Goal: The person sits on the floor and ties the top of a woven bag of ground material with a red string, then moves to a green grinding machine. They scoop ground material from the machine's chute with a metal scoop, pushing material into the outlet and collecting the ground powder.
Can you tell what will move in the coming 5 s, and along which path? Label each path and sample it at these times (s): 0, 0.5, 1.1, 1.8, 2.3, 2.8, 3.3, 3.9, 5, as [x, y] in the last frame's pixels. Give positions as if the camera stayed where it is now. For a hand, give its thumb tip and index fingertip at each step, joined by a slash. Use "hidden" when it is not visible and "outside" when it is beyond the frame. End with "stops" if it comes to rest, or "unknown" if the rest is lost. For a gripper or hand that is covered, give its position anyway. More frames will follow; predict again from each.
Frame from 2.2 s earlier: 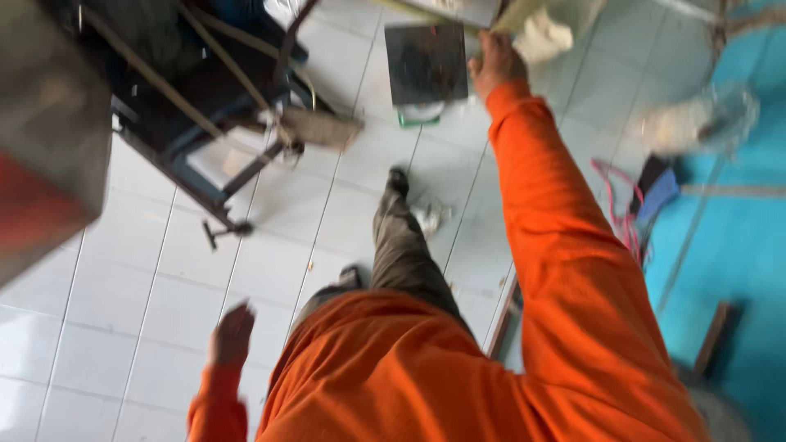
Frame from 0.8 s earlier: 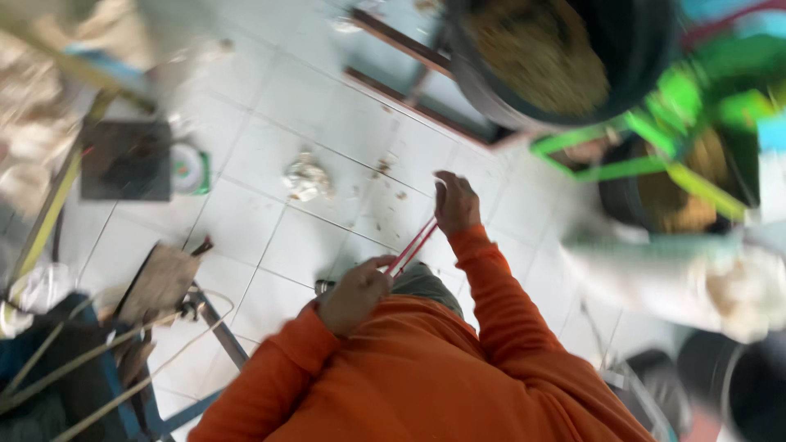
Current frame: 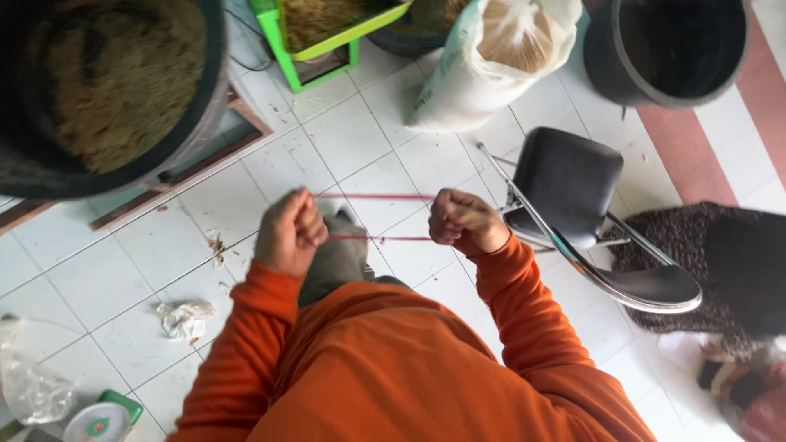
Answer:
red string: [375, 216] [439, 119] [516, 54] [604, 34] outside outside outside outside outside
left hand: [299, 191]/[301, 213] [395, 86]/[383, 106] [444, 58]/[448, 72] [540, 90]/[534, 93] [511, 57]/[502, 56] [498, 69]/[480, 31] [497, 44]/[495, 40] [499, 53]/[478, 17] [499, 32]/[492, 6]
right hand: [456, 199]/[454, 209] [484, 116]/[482, 126] [586, 18]/[577, 31] outside/[653, 4] outside [512, 55]/[507, 31] [500, 49]/[499, 28] [488, 46]/[489, 37] [503, 46]/[496, 25]

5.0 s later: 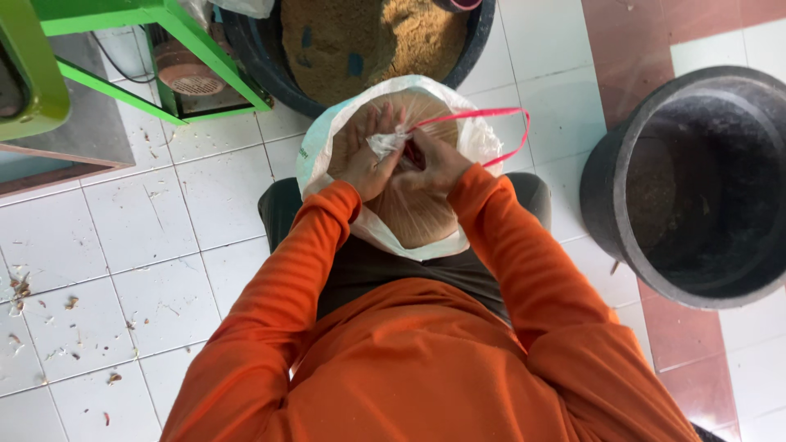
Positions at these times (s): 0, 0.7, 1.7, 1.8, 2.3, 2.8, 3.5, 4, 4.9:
red string: [485, 128] [475, 119] [489, 151] [490, 150] [583, 135] [447, 68] [432, 131] [447, 175] [375, 198]
left hand: [406, 147]/[405, 104] [422, 172]/[385, 97] [417, 167]/[426, 111] [416, 176]/[429, 126] [404, 167]/[428, 154] [419, 156]/[416, 147] [407, 161]/[417, 142] [403, 161]/[402, 134] [421, 141]/[416, 138]
right hand: [389, 178]/[393, 140] [370, 145]/[383, 131] [390, 146]/[392, 157] [393, 148]/[394, 158] [511, 151]/[514, 155] [454, 150]/[458, 145] [459, 141]/[461, 138] [474, 217]/[466, 208] [404, 308]/[398, 310]

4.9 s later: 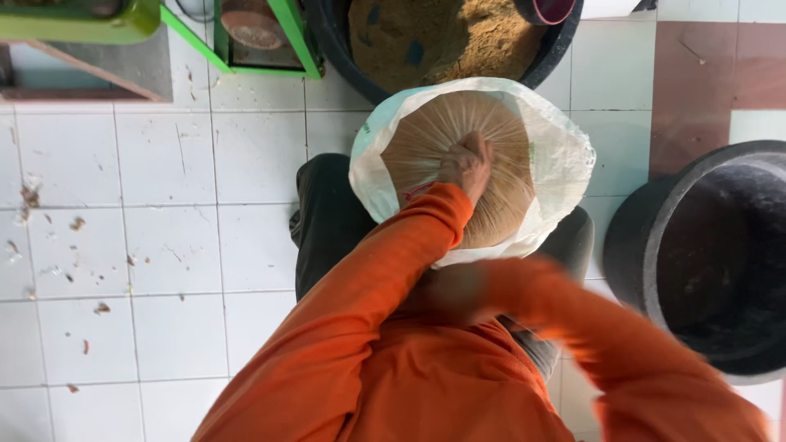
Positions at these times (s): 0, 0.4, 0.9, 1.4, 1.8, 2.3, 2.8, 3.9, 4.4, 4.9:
red string: [420, 193] [455, 172] [496, 149] [476, 203] [469, 165] [478, 151] [468, 161] [472, 213] [489, 124] [468, 173]
left hand: [476, 146]/[471, 141] [481, 148]/[475, 139] [479, 139]/[469, 139] [475, 128]/[460, 138] [480, 145]/[446, 145] [459, 158]/[468, 140] [443, 180]/[451, 147] [482, 128]/[477, 130] [492, 142]/[484, 159] [456, 79]/[465, 110]
right hand: [429, 311]/[421, 312] [436, 173]/[443, 174] [521, 135]/[520, 151] [488, 247]/[485, 244] [462, 174]/[464, 164] [466, 150]/[472, 151] [450, 190]/[460, 177] [484, 282]/[488, 279] [505, 24]/[504, 16] [524, 188]/[507, 208]

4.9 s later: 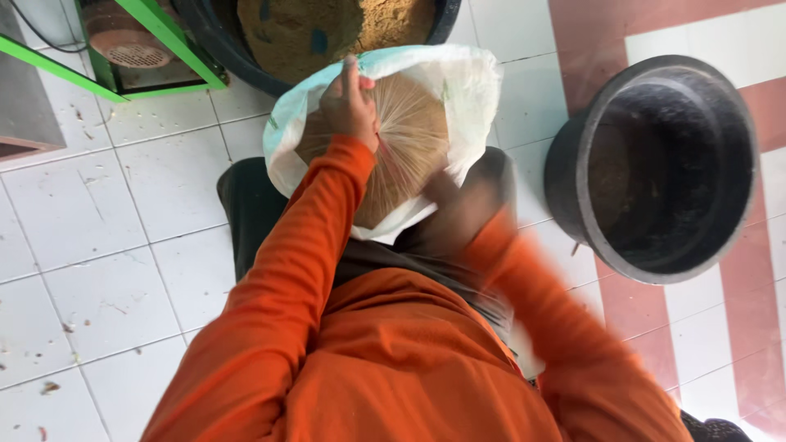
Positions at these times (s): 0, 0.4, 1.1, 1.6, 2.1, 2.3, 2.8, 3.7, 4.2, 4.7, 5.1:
red string: [383, 147] [393, 175] [381, 145] [379, 198] [380, 203] [379, 201] [362, 200] [342, 198] hidden hidden hidden
left hand: [347, 56]/[367, 86] [383, 91]/[387, 90] [373, 150]/[383, 131] [350, 147]/[351, 125] [379, 135]/[368, 114] [378, 117]/[372, 114] [373, 108]/[372, 115] [377, 102]/[377, 108] [373, 141]/[366, 139] [363, 123]/[365, 121] [370, 137]/[369, 132]
right hand: [436, 149]/[426, 172] [412, 246]/[412, 241] [394, 157]/[383, 147] [405, 167]/[377, 143] [404, 132]/[405, 124] [391, 137]/[391, 134] [378, 148]/[383, 131] [368, 138]/[383, 119] [376, 105]/[379, 108] [378, 110]/[382, 110] [382, 113]/[395, 106]

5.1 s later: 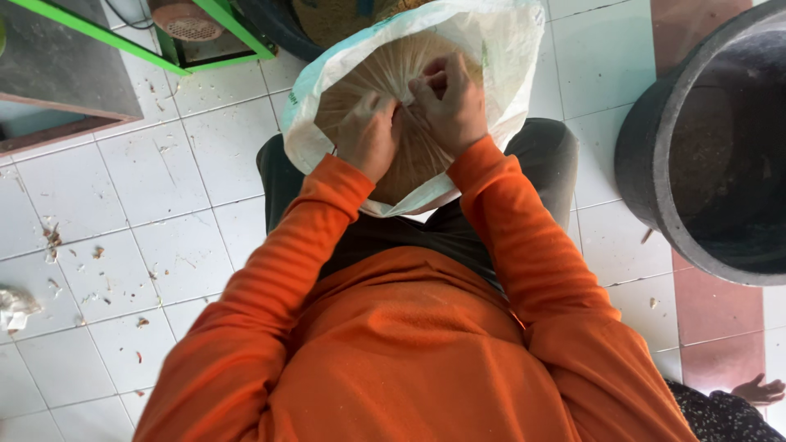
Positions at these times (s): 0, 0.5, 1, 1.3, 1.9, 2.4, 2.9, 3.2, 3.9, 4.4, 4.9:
red string: hidden [406, 110] [368, 78] [379, 78] [393, 69] [402, 58] [399, 55] [407, 56] [403, 78] [397, 78] [388, 120]
left hand: [399, 108]/[398, 103] [398, 79]/[401, 74] [404, 112]/[405, 99] [408, 112]/[405, 101] [409, 104]/[403, 96] [408, 111]/[403, 101] [405, 107]/[399, 99] [399, 109]/[395, 96] [408, 124]/[406, 115] [413, 124]/[402, 113] [385, 140]/[379, 144]
right hand: [412, 81]/[427, 73] [408, 115]/[411, 105] [401, 112]/[407, 109] [403, 107]/[411, 99] [411, 105]/[410, 88] [404, 107]/[412, 99] [403, 110]/[410, 91] [410, 109]/[423, 93] [420, 98]/[431, 92] [415, 95]/[425, 93] [412, 117]/[406, 94]

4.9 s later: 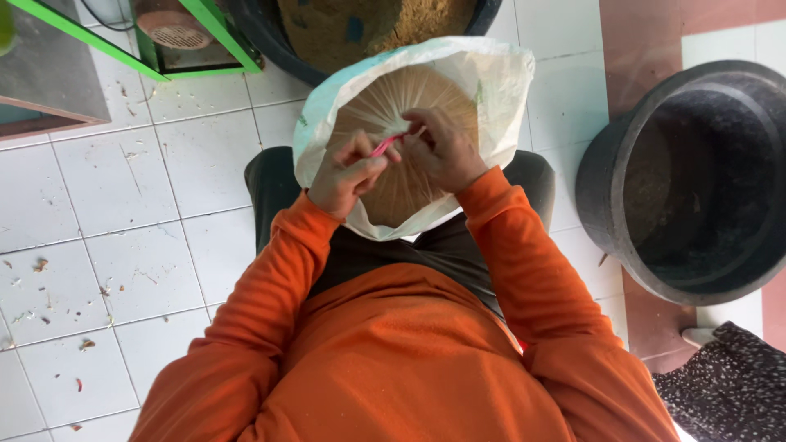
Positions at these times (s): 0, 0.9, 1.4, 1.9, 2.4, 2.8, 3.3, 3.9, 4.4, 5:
red string: [391, 142] [452, 156] [406, 159] [458, 145] [434, 164] [427, 155] [419, 172] [405, 172] [405, 167] [404, 175]
left hand: [388, 161]/[381, 165] [383, 108]/[377, 100] [389, 155]/[385, 108] [443, 134]/[450, 128] [436, 128]/[440, 124] [410, 139]/[413, 136] [417, 148]/[413, 110] [410, 143]/[414, 136] [389, 151]/[395, 131] [393, 160]/[373, 96]
right hand: [412, 141]/[408, 119] [482, 138]/[476, 119] [433, 149]/[444, 136] [471, 132]/[482, 106] [448, 145]/[455, 134] [429, 173]/[436, 132] [417, 148]/[424, 133] [407, 145]/[413, 102] [408, 147]/[413, 130] [398, 149]/[406, 132]

